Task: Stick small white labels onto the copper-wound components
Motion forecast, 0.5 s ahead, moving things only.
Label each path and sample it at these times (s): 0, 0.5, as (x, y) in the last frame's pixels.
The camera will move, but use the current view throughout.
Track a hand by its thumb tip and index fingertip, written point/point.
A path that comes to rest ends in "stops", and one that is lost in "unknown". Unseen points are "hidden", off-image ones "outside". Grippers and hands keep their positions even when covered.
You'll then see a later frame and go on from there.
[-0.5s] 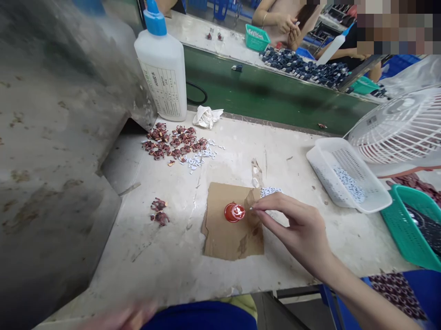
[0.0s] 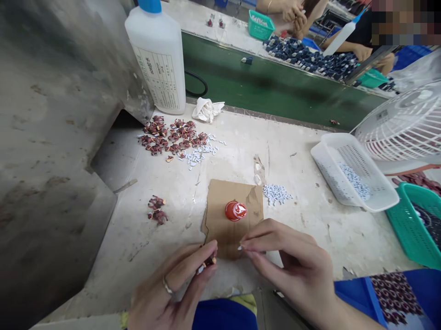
small white label: (240, 247) (228, 264)
copper-wound component: (209, 261) (217, 270)
left hand: (206, 266)/(216, 250) (212, 275)/(214, 263)
right hand: (250, 249)/(243, 253) (241, 270)/(231, 272)

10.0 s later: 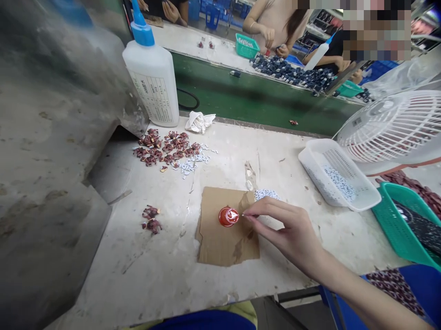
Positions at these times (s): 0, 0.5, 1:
small white label: (243, 215) (239, 216) (242, 249)
right hand: (251, 217)/(244, 217) (248, 218)/(240, 219) (250, 249)/(243, 250)

